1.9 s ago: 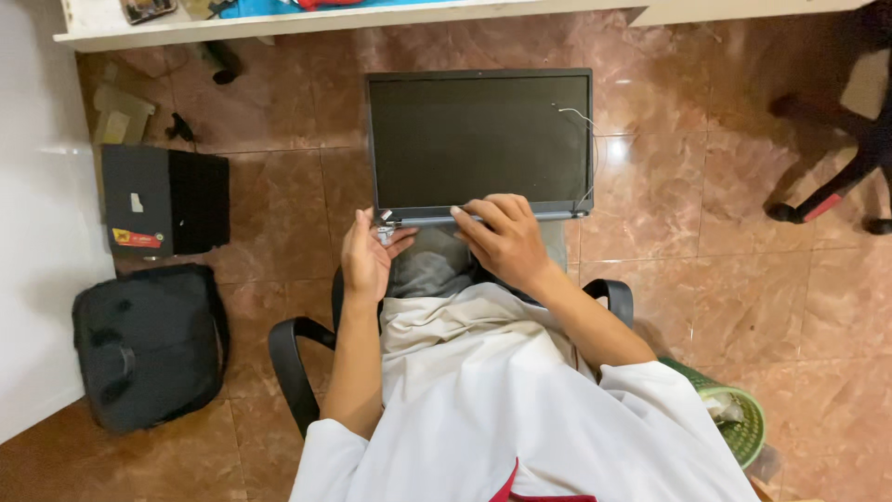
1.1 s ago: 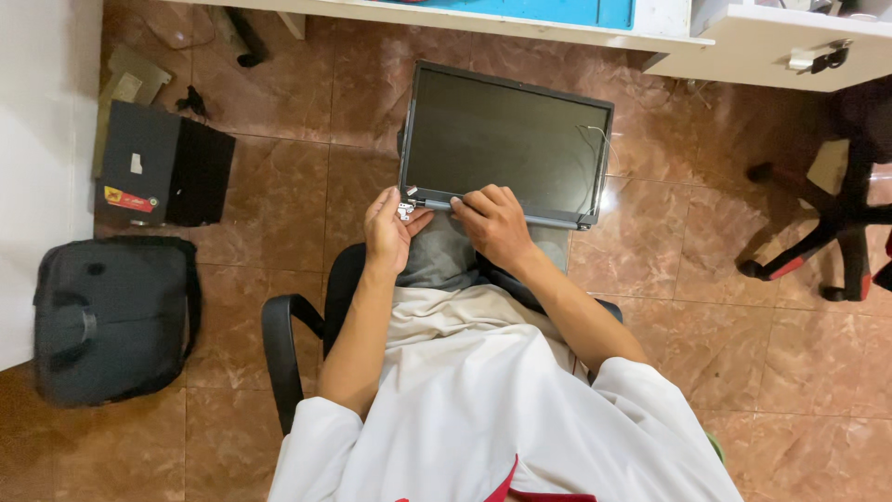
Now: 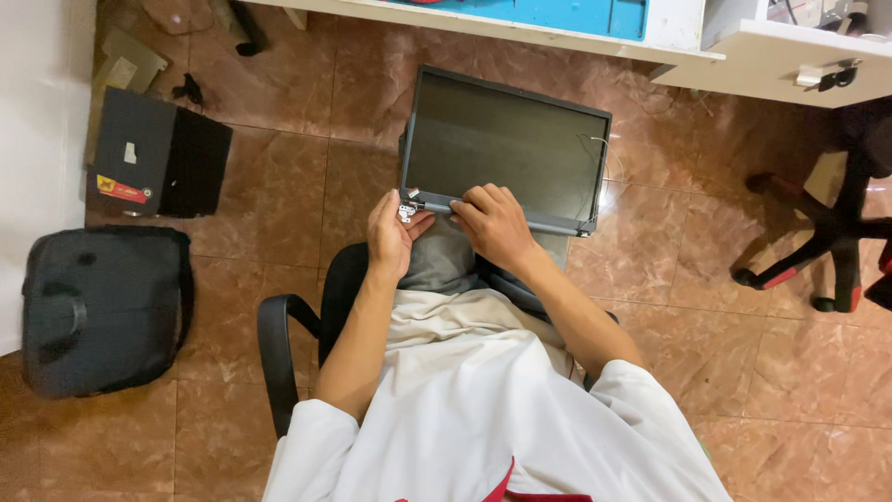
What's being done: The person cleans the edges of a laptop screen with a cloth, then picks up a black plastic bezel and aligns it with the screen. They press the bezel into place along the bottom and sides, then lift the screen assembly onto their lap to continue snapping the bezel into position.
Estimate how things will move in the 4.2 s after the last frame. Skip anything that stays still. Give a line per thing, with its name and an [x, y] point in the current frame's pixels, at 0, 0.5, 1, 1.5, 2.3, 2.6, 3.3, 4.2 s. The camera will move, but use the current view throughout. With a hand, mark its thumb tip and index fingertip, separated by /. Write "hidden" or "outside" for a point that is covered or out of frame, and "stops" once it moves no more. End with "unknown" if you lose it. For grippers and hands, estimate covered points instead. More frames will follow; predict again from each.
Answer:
left hand: [394, 191]/[407, 192] [395, 191]/[408, 193] [397, 191]/[408, 193] [391, 188]/[405, 194] [436, 211]/[409, 190] [430, 201]/[402, 184] [437, 209]/[397, 174] [518, 244]/[515, 232]
right hand: [453, 213]/[455, 208] [453, 212]/[457, 207] [453, 208]/[460, 207] [451, 214]/[457, 208] [467, 217]/[457, 206] [546, 255]/[559, 247] [572, 241]/[591, 224] [590, 235]/[594, 223]

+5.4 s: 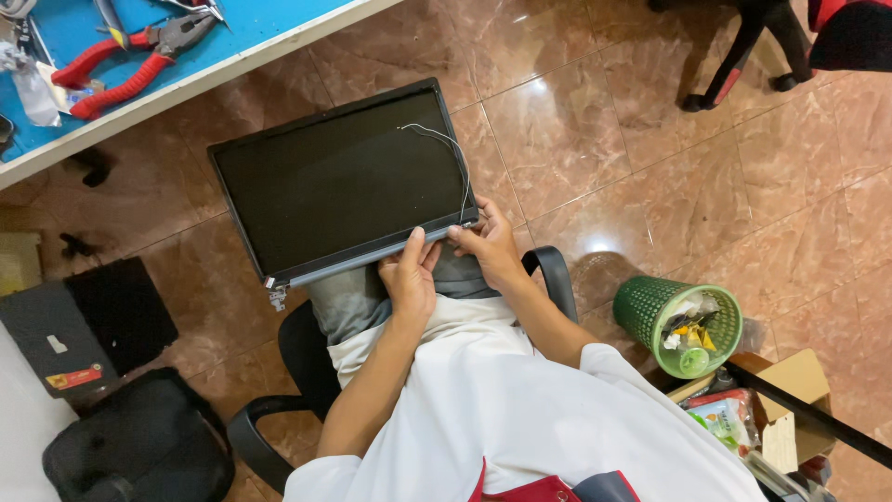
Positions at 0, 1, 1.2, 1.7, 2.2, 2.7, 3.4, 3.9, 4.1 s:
left hand: [420, 222]/[408, 226] [378, 241]/[379, 253] [377, 258]/[377, 263] [384, 274]/[375, 251] [390, 262]/[381, 257] [392, 261]/[392, 259] [395, 254]/[403, 244] [404, 273]/[401, 259] [404, 288]/[397, 275]
right hand: [451, 230]/[465, 196] [435, 254]/[430, 232] [413, 245]/[408, 236] [414, 243]/[423, 243] [416, 243]/[416, 236] [414, 240]/[410, 234] [415, 238]/[412, 231] [415, 244]/[415, 236] [415, 246]/[417, 239]

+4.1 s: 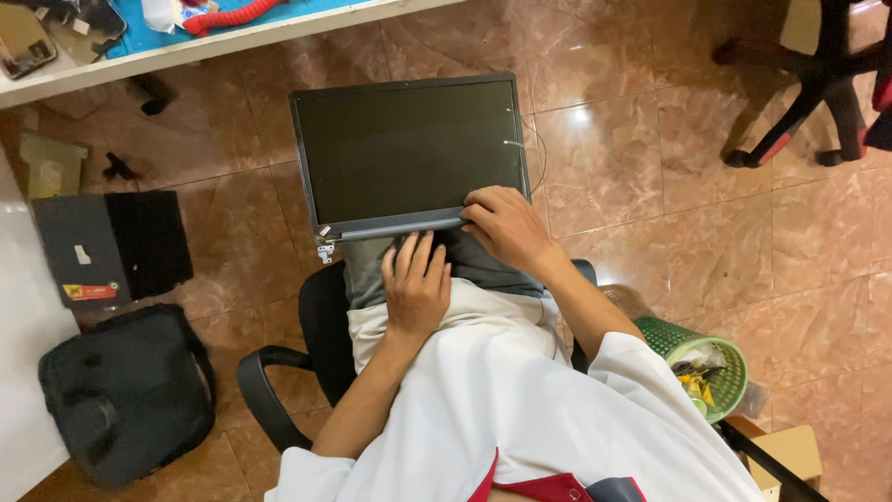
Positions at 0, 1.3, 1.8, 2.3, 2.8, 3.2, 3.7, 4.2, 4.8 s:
left hand: [448, 261]/[443, 246] [422, 237]/[416, 229] [402, 223]/[411, 229] [400, 224]/[411, 226] [410, 234]/[412, 227] [418, 241]/[411, 227] [449, 247]/[444, 221] [453, 263]/[445, 226] [402, 241]/[403, 224]
right hand: [464, 224]/[468, 217] [462, 223]/[461, 220] [462, 225]/[459, 223] [459, 225]/[454, 224] [463, 223]/[459, 220] [458, 223]/[452, 219] [460, 220]/[455, 217] [456, 226]/[452, 220] [456, 227]/[450, 223]

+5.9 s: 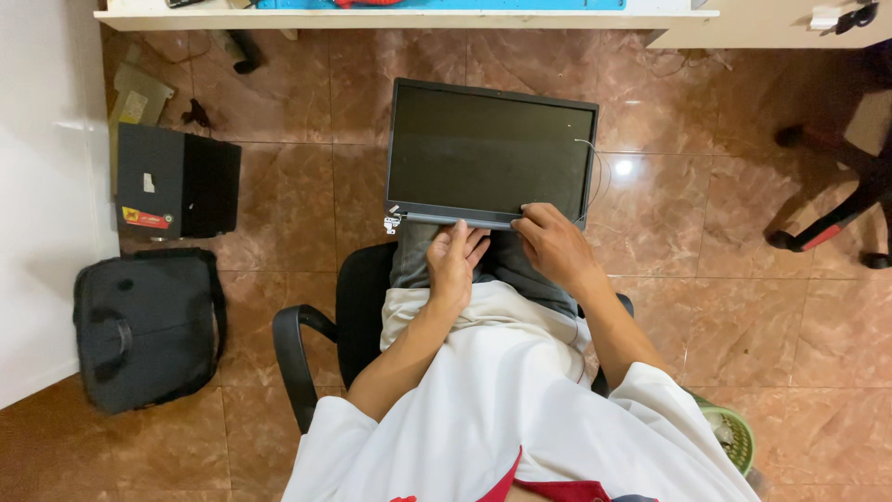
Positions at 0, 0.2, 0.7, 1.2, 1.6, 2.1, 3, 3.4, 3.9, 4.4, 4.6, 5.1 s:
left hand: [462, 220]/[466, 224] [461, 219]/[465, 221] [492, 252]/[488, 242] [537, 228]/[541, 219] [541, 227]/[542, 221] [542, 227]/[544, 221] [539, 227]/[542, 221] [535, 226]/[535, 217] [534, 225]/[536, 219] [532, 229]/[534, 218] [534, 233]/[538, 215] [495, 245]/[495, 229]
right hand: [522, 235]/[523, 232] [522, 232]/[524, 231] [643, 210]/[653, 197] [582, 219]/[586, 205] [581, 220]/[583, 207] [574, 217]/[576, 209] [588, 215]/[585, 205] [586, 217]/[585, 207] [586, 216]/[585, 206] [585, 216]/[589, 205] [586, 216]/[589, 203] [535, 228]/[538, 212]

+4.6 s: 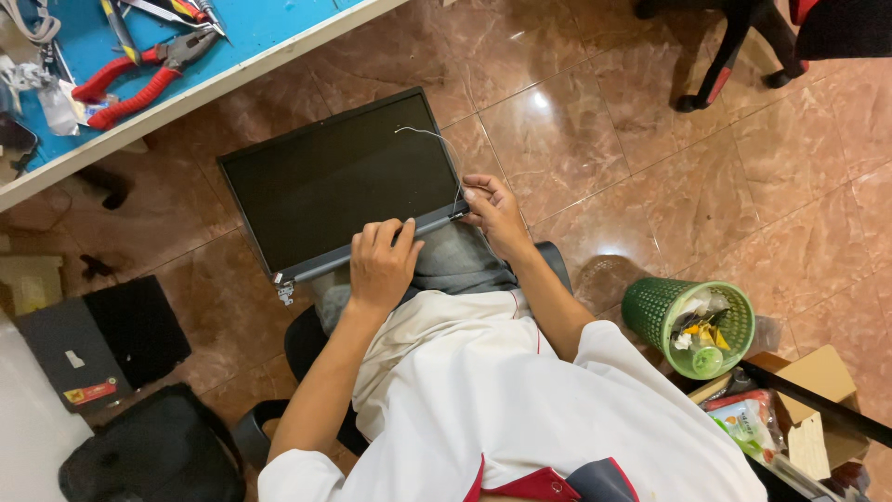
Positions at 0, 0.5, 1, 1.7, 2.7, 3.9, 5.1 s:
black plastic screen bezel: [343, 187] [343, 188] [344, 189] [322, 159] [166, 225] [190, 232] [198, 249]
left hand: [420, 240]/[412, 223] [398, 265]/[393, 249] [398, 257]/[388, 237] [403, 260]/[396, 243] [407, 257]/[408, 242] [401, 254]/[401, 240] [386, 245]/[387, 237]
right hand: [468, 194]/[469, 179] [414, 237]/[406, 223] [409, 246]/[399, 229] [397, 222]/[370, 211] [266, 159]/[235, 147] [303, 136]/[258, 137] [325, 139]/[279, 135]

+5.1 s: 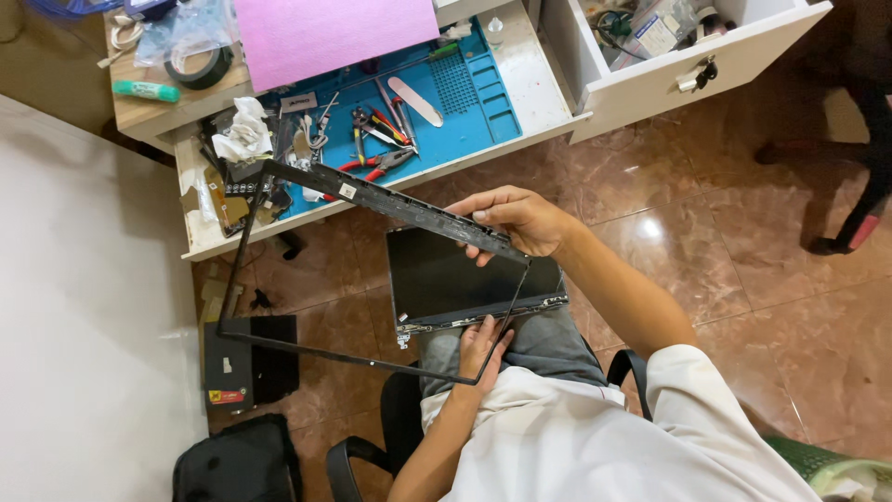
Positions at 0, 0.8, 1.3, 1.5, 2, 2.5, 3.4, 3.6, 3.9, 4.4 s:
black plastic screen bezel: [369, 283] [380, 291] [396, 287] [391, 283] [425, 292] [443, 260] [432, 249] [423, 255] [446, 252] [473, 244]
left hand: [494, 318]/[496, 312] [499, 322]/[505, 320] [499, 322]/[506, 323] [498, 322]/[505, 324] [500, 319]/[504, 322] [503, 325]/[504, 318] [353, 333]/[364, 329] [357, 320]/[358, 314] [376, 306]/[379, 299] [394, 306]/[396, 305]
right hand: [479, 219]/[450, 213] [484, 222]/[458, 217] [489, 233]/[464, 229] [497, 229]/[470, 220] [502, 311]/[482, 305] [487, 316]/[480, 312] [495, 305]/[483, 300] [487, 295]/[474, 294] [501, 297]/[491, 294] [523, 291]/[513, 285]

